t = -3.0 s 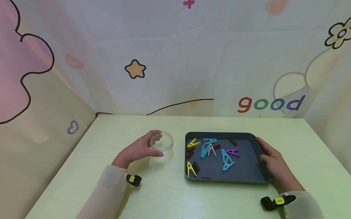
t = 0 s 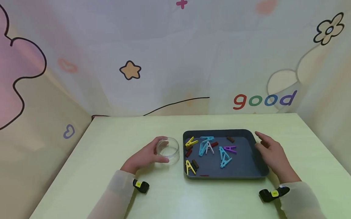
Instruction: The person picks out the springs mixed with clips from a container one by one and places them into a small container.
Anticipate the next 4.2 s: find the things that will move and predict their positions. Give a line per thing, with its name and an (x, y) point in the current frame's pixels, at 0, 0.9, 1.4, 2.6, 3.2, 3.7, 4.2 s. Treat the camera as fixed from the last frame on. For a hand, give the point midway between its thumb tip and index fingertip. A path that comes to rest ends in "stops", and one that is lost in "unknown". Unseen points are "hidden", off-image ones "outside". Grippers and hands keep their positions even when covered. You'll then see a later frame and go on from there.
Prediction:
dark brown coil spring: (230, 139) (230, 139) (230, 139) (229, 138) (228, 138) (228, 135) (229, 132)
right hand: (251, 134) (237, 129) (232, 128) (225, 135) (225, 137) (225, 136) (225, 133)

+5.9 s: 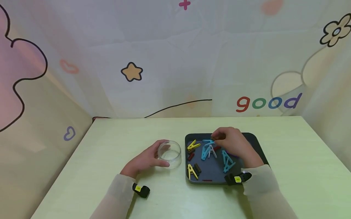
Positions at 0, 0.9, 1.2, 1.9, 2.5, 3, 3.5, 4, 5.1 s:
dark brown coil spring: (217, 137) (207, 139) (203, 141) (197, 142) (189, 145) (186, 146) (183, 147) (181, 147) (178, 149)
right hand: (213, 137) (203, 140) (199, 140) (192, 141) (186, 143) (183, 144) (181, 145) (179, 146) (177, 149)

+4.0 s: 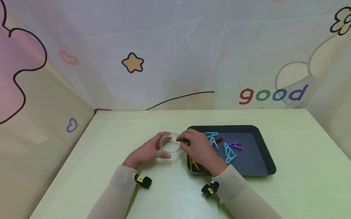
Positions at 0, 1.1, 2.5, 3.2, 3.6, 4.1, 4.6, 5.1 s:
dark brown coil spring: (183, 140) (180, 142) (164, 148) stops
right hand: (181, 139) (179, 142) (187, 140) (192, 145) (196, 149) (198, 154) (199, 156) (196, 151)

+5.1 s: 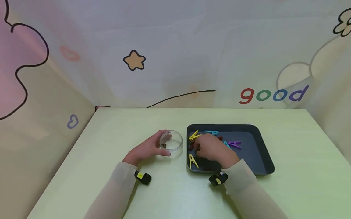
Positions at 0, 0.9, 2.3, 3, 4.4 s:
dark brown coil spring: hidden (194, 143) (193, 141) (189, 138) (179, 143)
right hand: (196, 150) (192, 143) (189, 139) (185, 137) (177, 143)

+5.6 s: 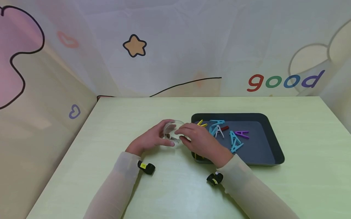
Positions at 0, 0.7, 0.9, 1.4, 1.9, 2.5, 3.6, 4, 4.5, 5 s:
right hand: (180, 136) (181, 134) (181, 133) (183, 130) (187, 131) (192, 136) (199, 141) (200, 145) stops

